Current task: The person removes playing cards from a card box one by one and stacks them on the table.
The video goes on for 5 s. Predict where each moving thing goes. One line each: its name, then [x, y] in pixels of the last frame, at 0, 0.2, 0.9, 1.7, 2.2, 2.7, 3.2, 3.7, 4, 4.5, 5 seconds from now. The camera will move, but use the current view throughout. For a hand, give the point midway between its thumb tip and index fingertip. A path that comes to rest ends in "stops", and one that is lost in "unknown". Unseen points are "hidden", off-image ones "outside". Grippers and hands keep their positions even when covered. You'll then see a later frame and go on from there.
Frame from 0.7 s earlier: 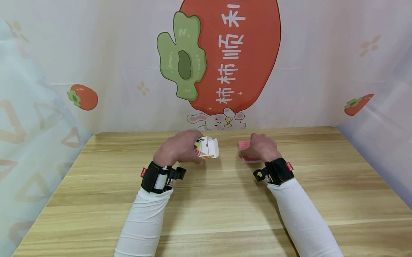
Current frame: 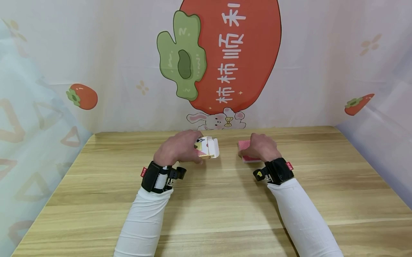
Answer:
right hand: [244, 150] [245, 150] [219, 138] [211, 147] [213, 148] [215, 144] [221, 141] [222, 137] [215, 147] [214, 151] [214, 151]

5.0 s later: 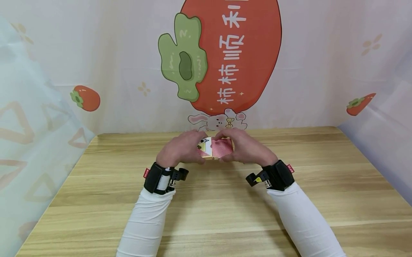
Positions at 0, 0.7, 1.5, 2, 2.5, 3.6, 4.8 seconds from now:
red-backed playing card: [221, 148] [223, 147] [230, 139] [236, 136] [242, 136] [248, 143] [247, 147]
right hand: [215, 152] [220, 151] [225, 143] [229, 138] [236, 138] [244, 146] [245, 150]

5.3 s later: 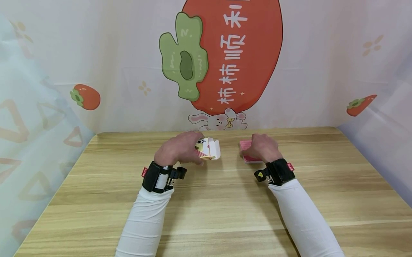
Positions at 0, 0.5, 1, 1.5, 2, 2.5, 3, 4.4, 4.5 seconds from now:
right hand: [246, 151] [246, 151] [246, 151] [246, 151] [237, 142] [216, 144] [211, 148] stops

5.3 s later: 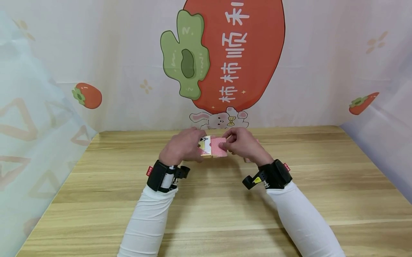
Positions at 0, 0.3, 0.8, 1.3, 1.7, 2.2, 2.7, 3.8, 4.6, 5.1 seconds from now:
red-backed playing card: [218, 146] [219, 146] [219, 147] [221, 147] [221, 147] [222, 149] [222, 148] [230, 143] [236, 136] [241, 133]
right hand: [218, 143] [219, 143] [216, 144] [212, 151] [214, 151] [213, 153] [216, 154] [224, 148] [231, 139] [237, 136]

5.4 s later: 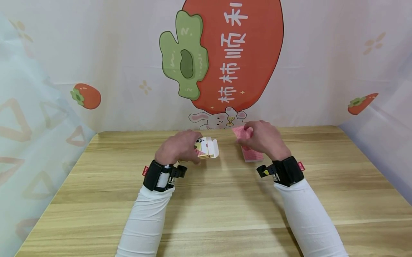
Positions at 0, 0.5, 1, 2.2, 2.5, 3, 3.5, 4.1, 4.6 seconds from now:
red-backed playing card: [243, 133] [246, 136] [247, 140] [247, 145] stops
right hand: [239, 137] [244, 140] [246, 143] [246, 148] [246, 149] [246, 150] [246, 149] [247, 147] [246, 145]

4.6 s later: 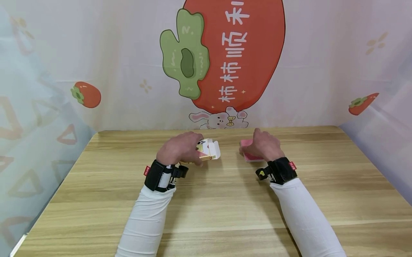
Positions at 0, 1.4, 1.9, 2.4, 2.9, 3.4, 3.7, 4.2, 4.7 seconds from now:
right hand: [246, 145] [211, 146] [212, 148] [213, 149] [213, 149] [216, 148] [218, 148] [223, 147] [222, 135]

